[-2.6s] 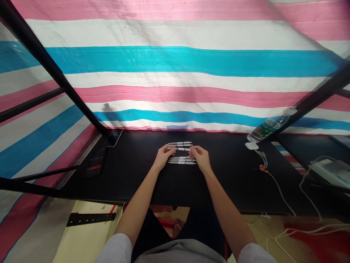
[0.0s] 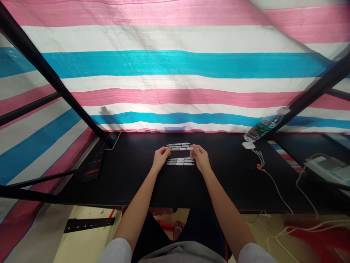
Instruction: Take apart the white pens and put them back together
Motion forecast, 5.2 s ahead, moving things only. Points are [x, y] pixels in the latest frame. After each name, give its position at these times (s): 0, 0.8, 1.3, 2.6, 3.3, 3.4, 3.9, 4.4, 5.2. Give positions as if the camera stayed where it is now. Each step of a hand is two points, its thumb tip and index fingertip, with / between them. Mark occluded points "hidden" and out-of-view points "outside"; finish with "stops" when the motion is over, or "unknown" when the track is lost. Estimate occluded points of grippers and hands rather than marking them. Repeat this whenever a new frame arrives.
white pen with grey grip: [182, 149] [191, 148] [191, 149] [182, 155] [181, 157] stops
left hand: [172, 148]/[171, 152] [167, 145]/[170, 150] [167, 145]/[170, 150] [174, 154]/[175, 154] [181, 165]/[183, 156] [182, 165]/[182, 156] [168, 150]/[169, 147] [170, 150]/[171, 149] [168, 145]/[167, 153]
right hand: [193, 146]/[191, 147] [209, 142]/[196, 146] [207, 142]/[200, 150] [191, 152]/[188, 152] [190, 153]/[186, 153] [190, 152]/[187, 152] [188, 152]/[187, 146] [193, 149]/[191, 146] [189, 150]/[186, 148]

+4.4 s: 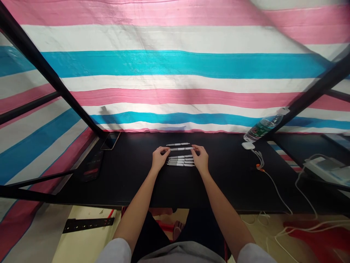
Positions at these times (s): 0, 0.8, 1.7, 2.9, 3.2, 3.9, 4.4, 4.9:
white pen with grey grip: [180, 149] [179, 149] [178, 150] [178, 151] [186, 152] [183, 153] [192, 149] [200, 150]
left hand: [169, 150]/[170, 149] [168, 145]/[167, 153] [175, 151]/[175, 148] [172, 148]/[171, 151] [161, 144]/[162, 146] [173, 149]/[174, 149] [164, 143]/[164, 145] [165, 144]/[165, 146]
right hand: [192, 149]/[191, 146] [188, 150]/[185, 148] [185, 154]/[181, 150] [184, 155]/[177, 150] [186, 154]/[180, 150] [183, 155]/[177, 151] [188, 150]/[188, 147] [201, 144]/[198, 143]

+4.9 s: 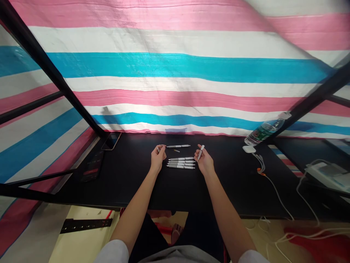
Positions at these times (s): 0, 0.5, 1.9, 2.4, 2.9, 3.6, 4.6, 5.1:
white pen with grey grip: [201, 152] [199, 153] [195, 151] [186, 159] [186, 160] [187, 159] [186, 160] [190, 157]
right hand: [202, 146]/[198, 145] [199, 147]/[198, 148] [192, 152]/[190, 147] [182, 158]/[178, 155] [184, 158]/[179, 155] [185, 157]/[180, 155] [185, 158]/[180, 155] [188, 155]/[184, 152]

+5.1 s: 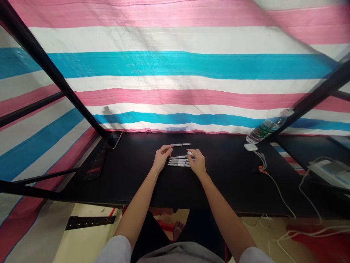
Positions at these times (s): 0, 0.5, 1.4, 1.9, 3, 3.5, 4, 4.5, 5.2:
white pen with grey grip: [191, 155] [191, 155] [192, 155] [193, 154] [188, 157] [191, 156] [193, 153] [187, 156] [182, 153]
left hand: [172, 149]/[173, 146] [170, 146]/[166, 151] [173, 149]/[172, 147] [172, 148]/[170, 147] [173, 148]/[174, 149] [173, 149]/[175, 149] [168, 145]/[169, 146] [173, 148]/[174, 148] [174, 150]/[175, 149]

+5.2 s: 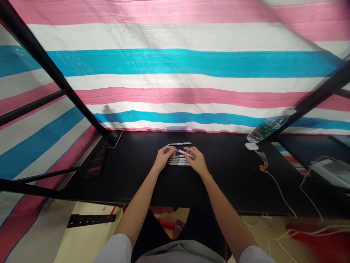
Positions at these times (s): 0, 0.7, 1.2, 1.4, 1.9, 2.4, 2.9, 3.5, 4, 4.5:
white pen with grey grip: [183, 152] [183, 149] [183, 150] [183, 150] [183, 149] [183, 149] [184, 149] [185, 149] [185, 149] [194, 147]
left hand: [175, 149]/[176, 148] [175, 149]/[175, 149] [176, 150]/[176, 146] [173, 147]/[173, 148] [173, 147]/[174, 147] [173, 147]/[174, 146] [174, 148]/[174, 147] [175, 148]/[175, 149] [176, 150]/[176, 150] [168, 144]/[170, 145]
right hand: [185, 154]/[184, 149] [190, 149]/[189, 148] [192, 147]/[191, 153] [192, 147]/[192, 152] [194, 146]/[193, 152] [193, 146]/[193, 152] [194, 146]/[193, 150] [195, 146]/[193, 148] [196, 145]/[194, 146] [205, 143]/[200, 145]

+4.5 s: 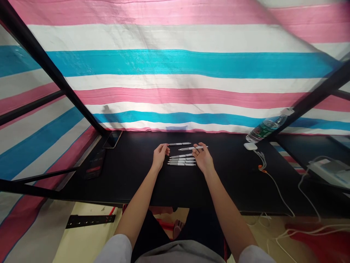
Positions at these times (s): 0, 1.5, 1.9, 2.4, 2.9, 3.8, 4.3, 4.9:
white pen with grey grip: [193, 148] [184, 149] [182, 151] stops
left hand: [168, 144]/[170, 146] [175, 152]/[177, 150] [173, 153]/[175, 152] [181, 161]/[180, 153] [182, 165]/[181, 155] [171, 145]/[171, 144] [175, 150]/[175, 149] [173, 148]/[175, 149]
right hand: [204, 143]/[199, 145] [196, 146]/[195, 146] [191, 152]/[187, 148] [190, 154]/[186, 152] [190, 154]/[185, 154] [194, 152]/[189, 150] [195, 146]/[192, 147] [196, 146]/[193, 146]

